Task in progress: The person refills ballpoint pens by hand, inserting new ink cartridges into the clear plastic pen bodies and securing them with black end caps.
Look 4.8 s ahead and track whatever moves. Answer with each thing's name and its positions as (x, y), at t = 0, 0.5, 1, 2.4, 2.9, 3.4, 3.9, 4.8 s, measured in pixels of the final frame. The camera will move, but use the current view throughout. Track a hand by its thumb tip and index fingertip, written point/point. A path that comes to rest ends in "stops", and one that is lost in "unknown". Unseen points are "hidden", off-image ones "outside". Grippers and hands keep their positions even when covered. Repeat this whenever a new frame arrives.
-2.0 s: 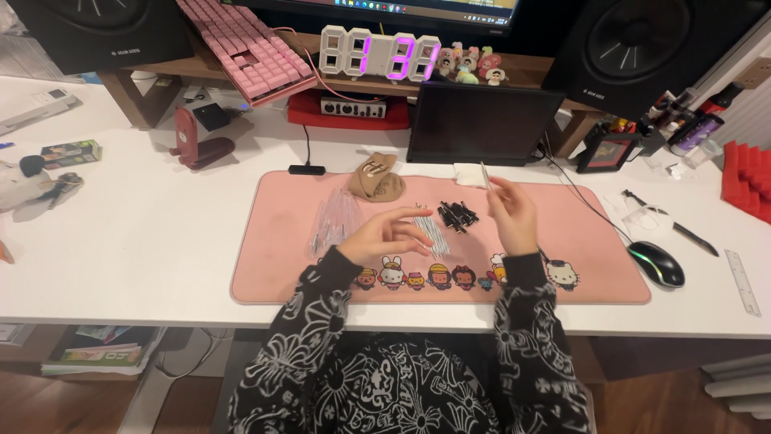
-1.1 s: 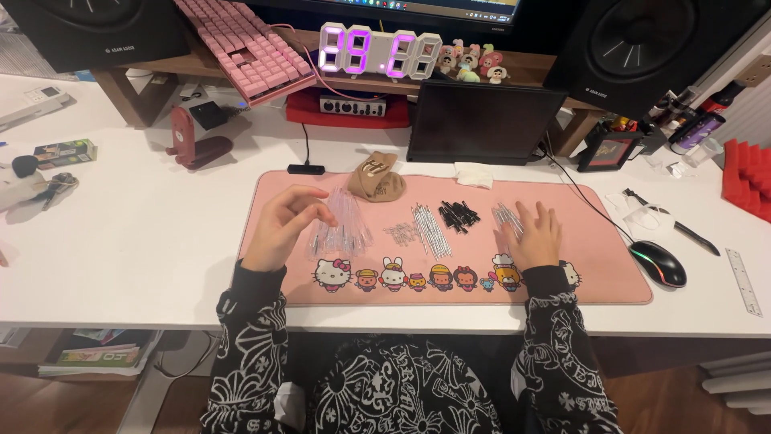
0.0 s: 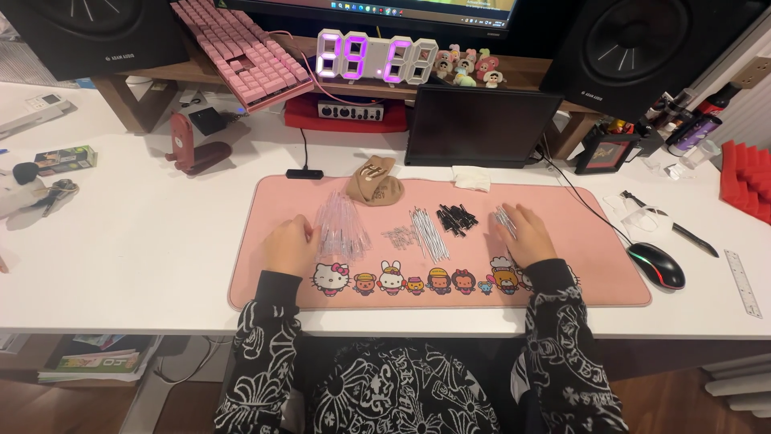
brown cloth pouch: (373, 182) (373, 182) (376, 179) (390, 183) (387, 182) (398, 178) stops
left hand: (319, 230)/(307, 236) (310, 227)/(305, 235) (299, 207)/(302, 207) (386, 189)/(384, 181) (380, 190)/(377, 187) (392, 195)/(388, 193) stops
right hand: (496, 225)/(503, 205) (401, 185)/(403, 166) (387, 162)/(386, 155) (390, 177)/(385, 174) (383, 176)/(379, 176) (407, 165)/(400, 163) (410, 165)/(404, 164) (398, 171)/(396, 166)

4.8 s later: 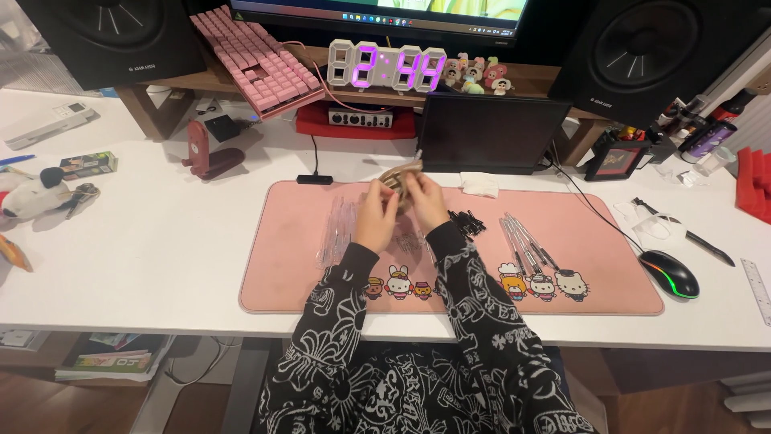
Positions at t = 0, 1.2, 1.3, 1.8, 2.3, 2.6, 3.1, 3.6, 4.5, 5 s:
clear pen barrel: hidden (403, 198) (402, 197) (404, 197) (401, 191) (402, 192) (402, 192) (405, 193) (379, 178) (382, 181)
left hand: (398, 195)/(393, 194) (399, 199)/(396, 199) (397, 198)/(395, 200) (397, 201)/(396, 203) (395, 199)/(394, 201) (395, 195)/(392, 197) (398, 196)/(396, 196) (399, 200)/(397, 199) (383, 182)/(381, 172) (389, 182)/(386, 178)
right hand: (406, 175)/(404, 170) (425, 169)/(424, 168) (426, 169)/(422, 168) (433, 166)/(433, 163) (435, 164)/(436, 159) (435, 165)/(436, 159) (437, 164)/(438, 158) (434, 164)/(435, 157) (416, 167)/(415, 165) (417, 169)/(415, 168)

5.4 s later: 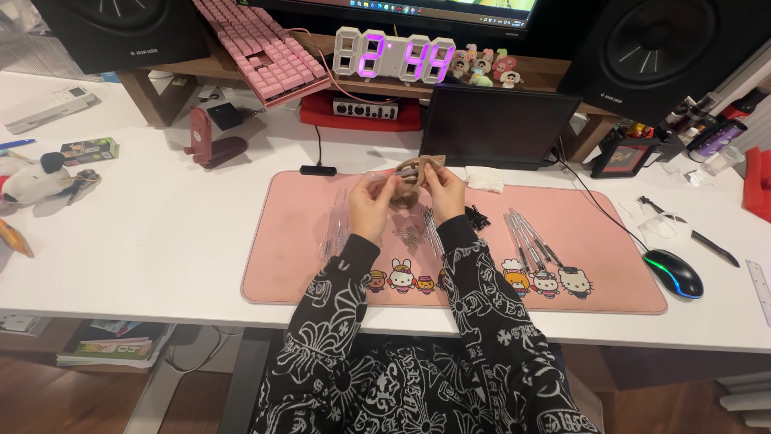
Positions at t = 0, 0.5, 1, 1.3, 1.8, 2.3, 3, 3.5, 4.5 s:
clear pen barrel: (387, 176) (385, 175) (406, 190) stops
left hand: (397, 177)/(395, 171) (390, 173)/(391, 172) (411, 188)/(410, 189) (412, 192)/(409, 190) (404, 195)/(406, 196) stops

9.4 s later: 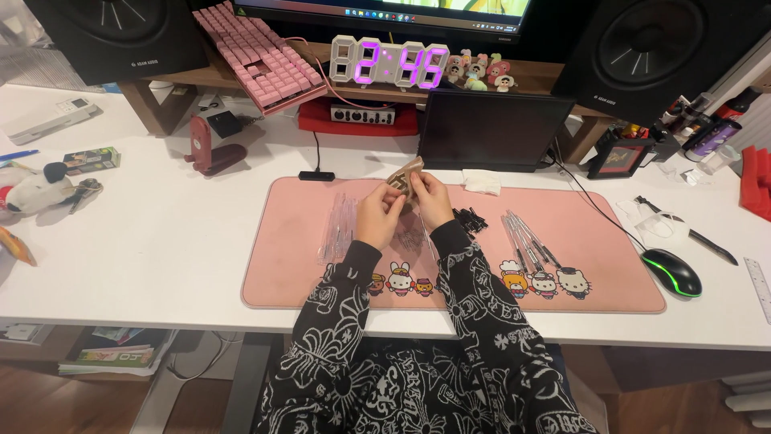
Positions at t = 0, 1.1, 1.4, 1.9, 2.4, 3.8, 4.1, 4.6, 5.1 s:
small clear pen tip: hidden hidden hidden hidden hidden (403, 191) (420, 184) (432, 178) (428, 179)
left hand: (403, 199)/(401, 195) (388, 188)/(386, 182) (381, 182)/(377, 179) (384, 183)/(378, 181) (384, 184)/(378, 181) (378, 181)/(378, 179) (377, 183)/(379, 175) (391, 187)/(389, 179) (364, 174)/(369, 172)
right hand: (412, 175)/(406, 176) (421, 175)/(422, 167) (402, 224)/(400, 217) (391, 236)/(391, 229) (394, 236)/(397, 225) (402, 194)/(403, 190) (423, 184)/(420, 180) (435, 177)/(436, 172) (433, 177)/(433, 172)

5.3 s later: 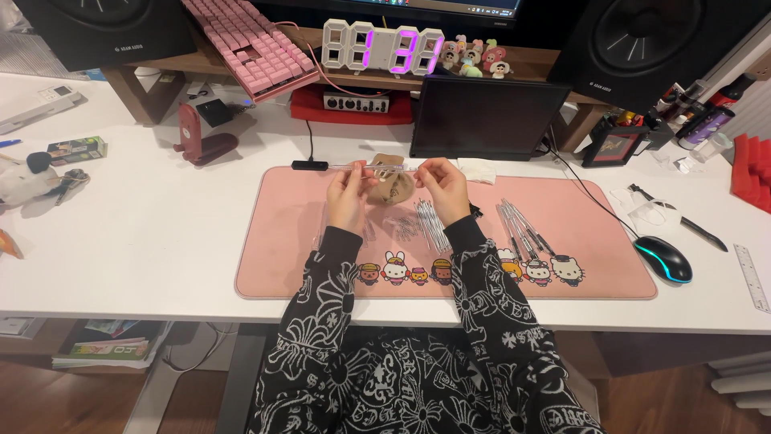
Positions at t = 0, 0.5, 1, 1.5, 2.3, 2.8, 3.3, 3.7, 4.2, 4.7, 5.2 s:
clear pen barrel: (377, 169) (378, 169) (378, 170) (385, 171) (399, 170) (416, 172) (422, 176) (424, 177) (424, 177) (419, 179) (406, 205)
left hand: (358, 164)/(363, 162) (360, 164)/(365, 162) (366, 166)/(371, 163) (372, 168)/(379, 166) (376, 169)/(389, 169) (394, 181)/(403, 173) (403, 190)/(409, 180) (405, 191)/(412, 181) (406, 190)/(412, 181) (406, 190)/(414, 181) (411, 192)/(414, 194)
right hand: (419, 170)/(420, 165) (421, 169)/(420, 166) (415, 172)/(414, 168) (420, 170)/(419, 166) (429, 165)/(428, 161) (441, 159)/(439, 157) (446, 159)/(442, 157) (448, 157)/(443, 156) (449, 156)/(443, 156) (440, 158)/(442, 154) (413, 175)/(414, 166)

